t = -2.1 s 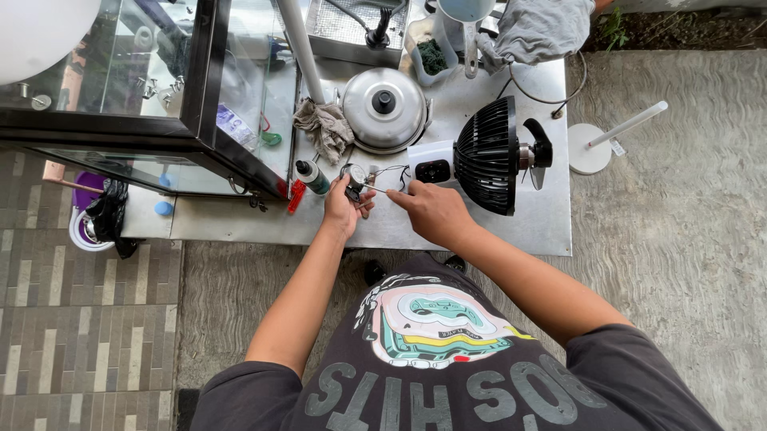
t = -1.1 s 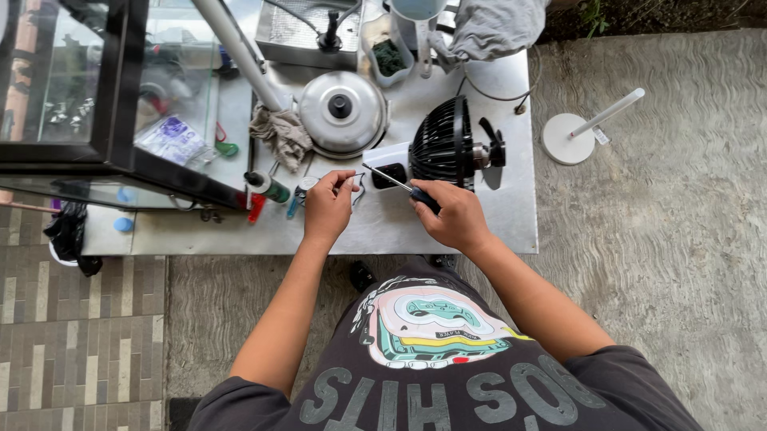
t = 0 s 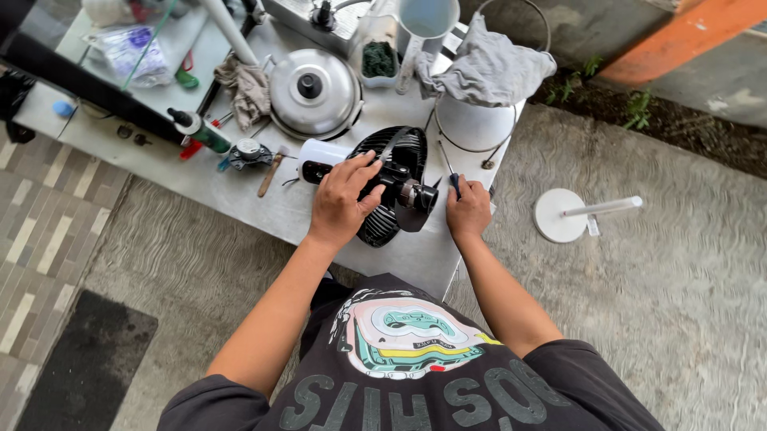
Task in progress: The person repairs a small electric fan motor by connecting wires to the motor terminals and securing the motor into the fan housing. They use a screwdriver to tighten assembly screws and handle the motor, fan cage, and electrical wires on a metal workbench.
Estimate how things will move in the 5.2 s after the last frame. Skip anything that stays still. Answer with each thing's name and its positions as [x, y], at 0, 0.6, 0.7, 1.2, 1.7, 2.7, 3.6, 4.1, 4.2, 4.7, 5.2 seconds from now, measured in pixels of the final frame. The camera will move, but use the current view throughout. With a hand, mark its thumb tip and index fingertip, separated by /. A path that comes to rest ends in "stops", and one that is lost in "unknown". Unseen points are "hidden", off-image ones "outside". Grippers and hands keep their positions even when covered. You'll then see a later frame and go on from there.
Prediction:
screwdriver with dark blue handle: [453, 176] [461, 176] [459, 176] hidden hidden hidden hidden hidden hidden [485, 187] [485, 187]
left hand: [382, 189]/[378, 164] [385, 189]/[380, 163] [387, 190]/[380, 161] [316, 186]/[318, 177] [138, 138]/[135, 130] [51, 60]/[52, 38] [55, 57]/[50, 46] [231, 142]/[247, 147] [266, 158]/[277, 166] [328, 188]/[329, 182] [338, 214]/[338, 208]
right hand: [451, 190]/[459, 177] [464, 190]/[472, 180] [469, 185]/[472, 178] [431, 169]/[418, 155] [238, 126]/[235, 116] [108, 59]/[102, 42] [125, 52]/[131, 48] [240, 154]/[233, 142] [263, 171]/[256, 157] [416, 197]/[421, 189] [416, 202]/[419, 195]

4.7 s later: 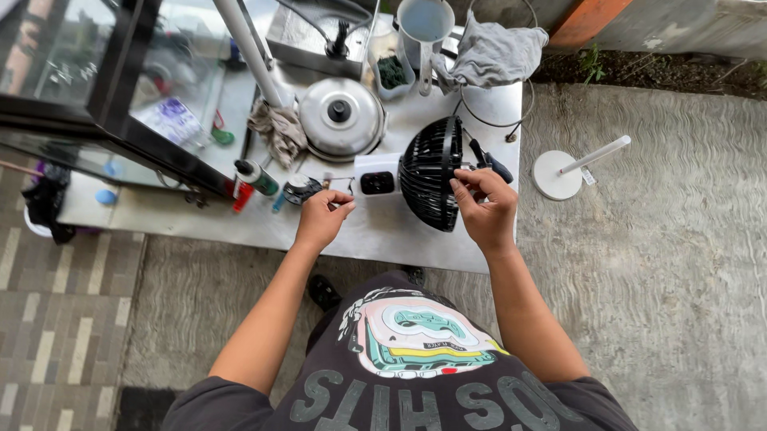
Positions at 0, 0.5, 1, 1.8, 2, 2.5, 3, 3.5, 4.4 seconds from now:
small round motor on black mounting plate: [302, 189] [302, 189] [302, 189] [306, 167] [307, 153] [370, 140] [462, 140] [468, 141] [492, 162]
left hand: [352, 206]/[350, 201] [363, 229]/[362, 224] [294, 200]/[293, 206] [301, 183]/[303, 184] [303, 173]/[309, 171] [359, 164]/[368, 151] [426, 160]/[429, 144] [427, 160]/[429, 148] [443, 175]/[447, 171]
right hand: [453, 181]/[456, 173] [453, 186]/[454, 179] [431, 184]/[433, 176] [445, 176]/[458, 158] [485, 167]/[491, 150] [486, 184]/[476, 171] [480, 181]/[483, 172] [463, 180]/[470, 163] [467, 184]/[485, 162]

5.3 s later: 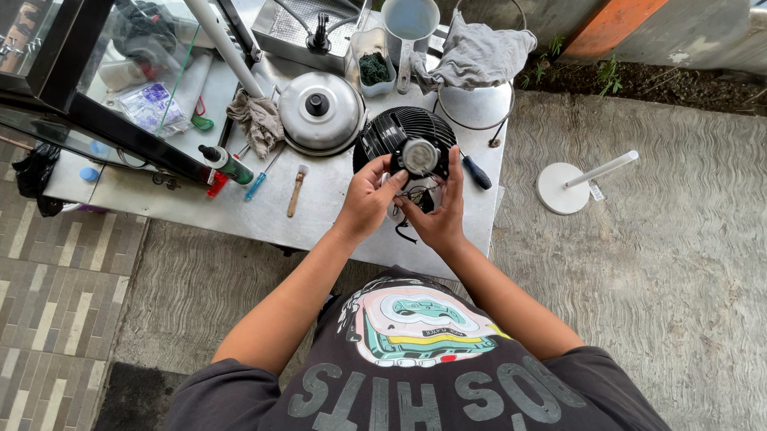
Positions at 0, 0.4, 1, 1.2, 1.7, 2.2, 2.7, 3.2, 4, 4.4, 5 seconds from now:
small round motor on black mounting plate: [421, 157] [452, 140] [466, 138] [467, 147] [458, 155] [466, 150] [465, 155] [448, 178] [422, 184] [417, 184] [428, 178]
left hand: [402, 173]/[409, 167] [385, 185]/[389, 161] [399, 182]/[393, 158] [399, 179]/[393, 157] [400, 163]/[387, 165] [432, 227]/[421, 190] [422, 191]/[417, 180] [415, 170]/[398, 159] [397, 176]/[403, 155] [396, 177]/[407, 149] [405, 199]/[410, 149]
right hand: [397, 201]/[454, 149] [436, 157]/[464, 130] [464, 153]/[467, 134] [476, 157]/[477, 143] [458, 173]/[476, 144] [467, 164]/[483, 142] [467, 169]/[481, 147] [450, 198]/[466, 168] [425, 206]/[431, 174] [422, 201]/[424, 173] [419, 192]/[441, 168]

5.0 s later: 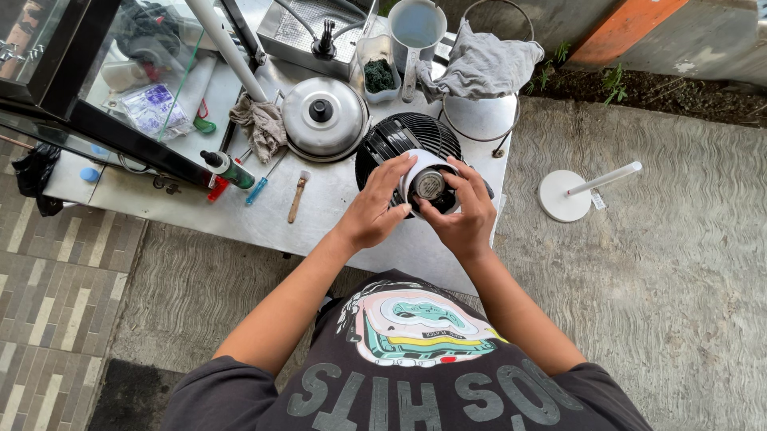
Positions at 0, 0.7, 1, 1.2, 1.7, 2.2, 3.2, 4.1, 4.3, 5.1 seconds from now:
small round motor on black mounting plate: [430, 188] [429, 186] [433, 187] [433, 185] [416, 184] [413, 178] [387, 201] [365, 199] stops
black fan cage with white housing: [411, 164] [413, 162] [414, 162] [413, 162] [407, 164] [402, 161] [398, 168] stops
screwdriver with dark blue handle: [487, 188] [487, 188] [487, 188] [487, 188] [487, 188] [487, 188] [476, 185] [313, 252] [292, 260] [324, 265]
left hand: [407, 208]/[413, 159] [432, 212]/[419, 154] [436, 212]/[421, 155] [434, 208]/[422, 153] [422, 211]/[403, 155] [415, 209]/[398, 149] [394, 225]/[367, 166] [364, 221]/[366, 181] [366, 204]/[373, 177] [364, 197]/[371, 179]
right hand: [421, 201]/[444, 178] [416, 209]/[439, 172] [415, 202]/[440, 171] [416, 201]/[439, 172] [411, 210]/[445, 163] [461, 179]/[465, 155] [480, 193]/[478, 191] [392, 247]/[395, 247] [384, 251]/[390, 248] [375, 256]/[388, 257]

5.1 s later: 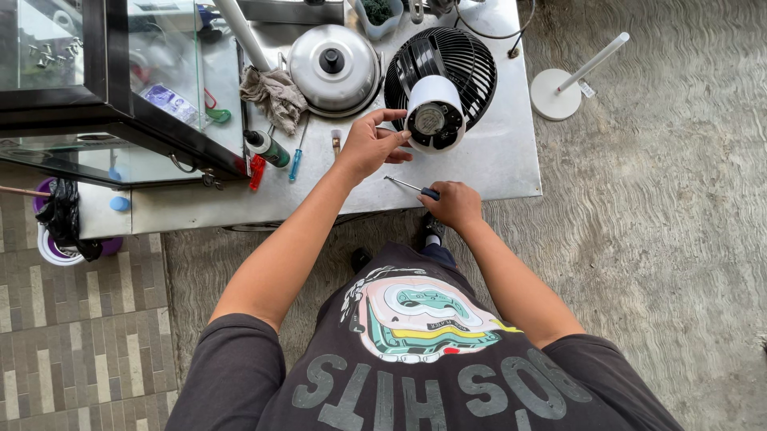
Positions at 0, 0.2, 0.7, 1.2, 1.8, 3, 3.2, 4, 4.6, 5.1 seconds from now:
small round motor on black mounting plate: [431, 121] [431, 121] [431, 121] [431, 121] [467, 78] [438, 95] [454, 85] [448, 97] [446, 102] [445, 104]
black fan cage with white housing: [439, 87] [439, 87] [439, 87] [439, 87] [443, 80] [455, 73] [462, 72] [465, 75] [464, 76] [458, 81]
screwdriver with dark blue handle: [423, 190] [423, 193] [451, 197] [496, 159] [562, 58] [556, 57] [574, 43] outside [621, 84] [528, 114]
left hand: [408, 133]/[406, 116] [409, 131]/[400, 119] [412, 131]/[421, 128] [426, 136]/[428, 124] [444, 113]/[454, 89] [408, 119]/[409, 99] [428, 115]/[427, 92] [425, 115]/[427, 99] stops
right hand: [421, 199]/[432, 197] [421, 198]/[432, 196] [445, 198]/[453, 194] [467, 159]/[470, 156] [476, 112]/[474, 105] [470, 95]/[480, 102] [496, 95]/[494, 86] [547, 110]/[565, 89] [461, 152]/[475, 133] [445, 148]/[457, 130]

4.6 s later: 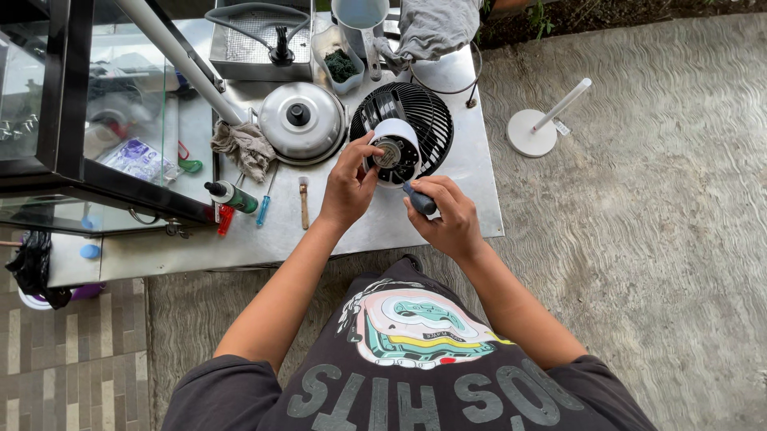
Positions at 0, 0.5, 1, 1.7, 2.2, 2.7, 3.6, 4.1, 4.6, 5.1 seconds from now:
black fan cage with white housing: [400, 134] [392, 139] [390, 142] [388, 148] [388, 148] [388, 148] [388, 148] [388, 148] [388, 148] [383, 146]
screwdriver with dark blue handle: [411, 193] [399, 189] [415, 195] [452, 179] [454, 180] [432, 160] [425, 161] [425, 161] [432, 155] [477, 155]
left hand: [378, 168]/[378, 153] [376, 169]/[378, 153] [373, 171]/[375, 155] [383, 169]/[385, 166] [385, 169]/[380, 169] [383, 165]/[380, 163] [360, 162]/[352, 161] [361, 163]/[354, 167] [385, 169]/[359, 128] [389, 157]/[382, 126]
right hand: [406, 201]/[415, 184] [393, 196]/[401, 180] [413, 202]/[426, 189] [472, 181]/[483, 169] [477, 180]/[485, 170] [466, 159]/[452, 155] [458, 159]/[453, 150] [457, 159]/[453, 152] [468, 156]/[458, 151] [514, 162]/[506, 155]

